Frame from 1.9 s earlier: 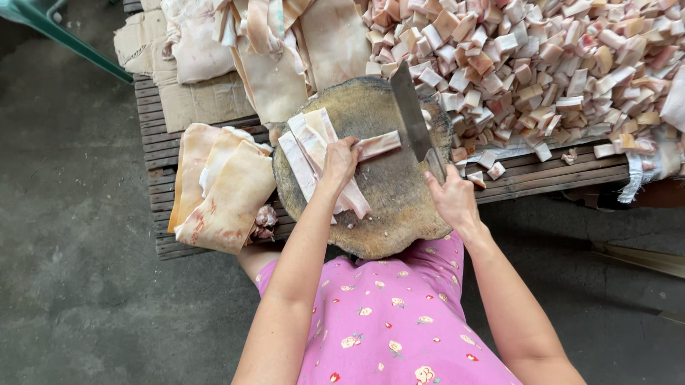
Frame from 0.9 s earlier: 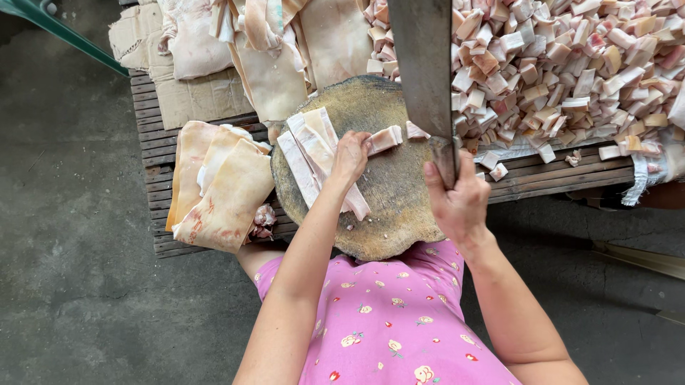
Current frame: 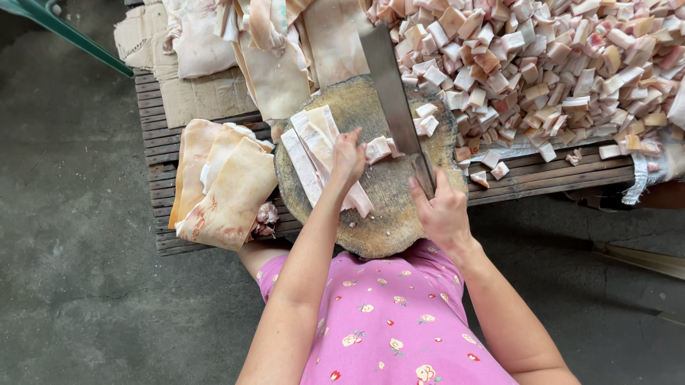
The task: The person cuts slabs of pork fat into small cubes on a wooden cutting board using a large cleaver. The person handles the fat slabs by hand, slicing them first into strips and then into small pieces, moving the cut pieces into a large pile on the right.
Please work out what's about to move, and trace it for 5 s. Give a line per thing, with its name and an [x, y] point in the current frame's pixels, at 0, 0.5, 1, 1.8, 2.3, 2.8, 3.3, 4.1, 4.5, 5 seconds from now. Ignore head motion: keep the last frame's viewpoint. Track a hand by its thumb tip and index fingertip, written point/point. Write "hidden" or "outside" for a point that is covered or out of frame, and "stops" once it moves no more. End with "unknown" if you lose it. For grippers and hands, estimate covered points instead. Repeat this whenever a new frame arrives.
large steel cleaver: [393, 98] [380, 133] [427, 101] [404, 131] [474, 140] [450, 146] [450, 146] [452, 137] [457, 147] [457, 132]
pork fat strip: [326, 156] [326, 156] [326, 156] [326, 156] [326, 156] [326, 156] [326, 156] [339, 172] [417, 145] [395, 141]
handful of pork fat cubes: hidden hidden [394, 139] [378, 125] [419, 147] [386, 124] [370, 79] hidden hidden hidden
left hand: [363, 145]/[361, 129] [370, 153]/[365, 143] [382, 157]/[369, 127] [384, 118]/[381, 118] [431, 163]/[435, 153] [397, 138]/[397, 123] [400, 89]/[395, 83] [328, 152]/[318, 143] [400, 136]/[406, 127] [349, 150]/[347, 144]
right hand: [412, 183]/[424, 174] [401, 189]/[415, 186] [431, 175]/[440, 175] [416, 199]/[427, 195] [464, 204]/[473, 204] [448, 207]/[459, 206] [446, 207]/[459, 205] [453, 200]/[464, 196] [455, 206]/[466, 204] [461, 193]/[469, 193]

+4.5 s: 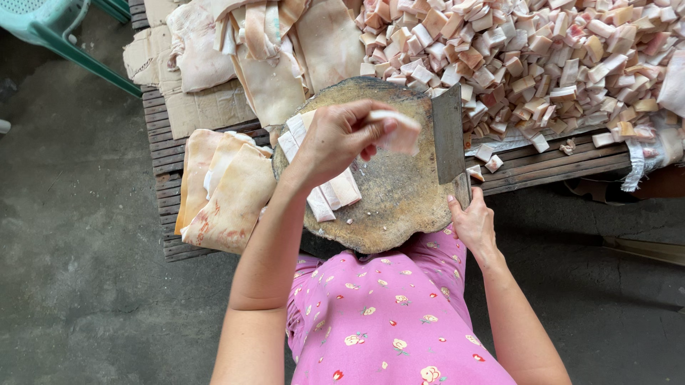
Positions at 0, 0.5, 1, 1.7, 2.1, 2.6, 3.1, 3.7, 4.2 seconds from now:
large steel cleaver: [449, 139] [447, 124] [424, 112] [435, 71] [410, 112] [400, 118] [403, 87] [410, 79] [405, 77]
pork fat strip: [393, 130] [386, 136] [378, 142] [376, 143] [374, 143] [375, 145] [383, 141] [384, 144] [392, 148]
left hand: [384, 127]/[390, 118] [345, 149]/[343, 143] [343, 151]/[339, 147] [351, 148]/[348, 144] [356, 148]/[351, 145] [361, 147]/[357, 145] [367, 146]/[364, 144] [369, 147]/[366, 145] [382, 148]/[381, 145]
right hand: [450, 197]/[462, 196] [454, 183]/[463, 184] [435, 166]/[448, 166] [442, 152]/[456, 148] [426, 167]/[436, 168] [414, 172]/[429, 171] [411, 165]/[426, 162] [411, 167]/[422, 170] [423, 167]/[437, 164]

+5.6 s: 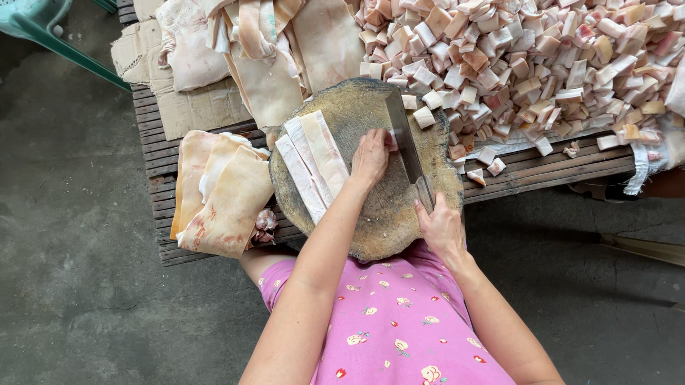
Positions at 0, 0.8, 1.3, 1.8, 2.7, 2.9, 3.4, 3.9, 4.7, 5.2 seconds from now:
large steel cleaver: [406, 141] [400, 126] [385, 164] [400, 120] [413, 149] [412, 152] [434, 134] [403, 138] [429, 83] [418, 85]
pork fat strip: [390, 141] [376, 152] [375, 156] [374, 162] hidden hidden hidden hidden hidden hidden
pork fat strip: [327, 155] [327, 155] [327, 155] [327, 155] [332, 159] [360, 155] [372, 170] [366, 171] [379, 163] [373, 165]
left hand: [384, 146]/[388, 139] [370, 153]/[362, 140] [367, 155]/[366, 148] [387, 175]/[365, 146] [319, 145]/[310, 120] [358, 159]/[364, 131] [338, 189]/[333, 176] [335, 186]/[333, 179] [352, 176]/[349, 174] [353, 173]/[350, 171]
right hand: [416, 201]/[429, 199] [414, 188]/[426, 187] [407, 216]/[421, 210] [416, 185]/[426, 184] [432, 207]/[445, 204] [431, 208]/[445, 204] [443, 211]/[455, 205] [418, 188]/[433, 187] [432, 177]/[446, 178] [429, 181]/[442, 178]

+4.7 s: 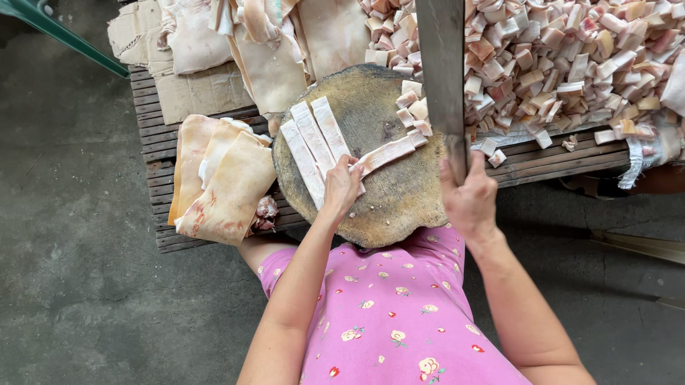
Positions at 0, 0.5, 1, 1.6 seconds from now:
large steel cleaver: [443, 73] [432, 73] [420, 90] [427, 74]
left hand: [359, 165]/[356, 164] [360, 162]/[356, 161] [365, 156]/[363, 154] [369, 150]/[366, 148]

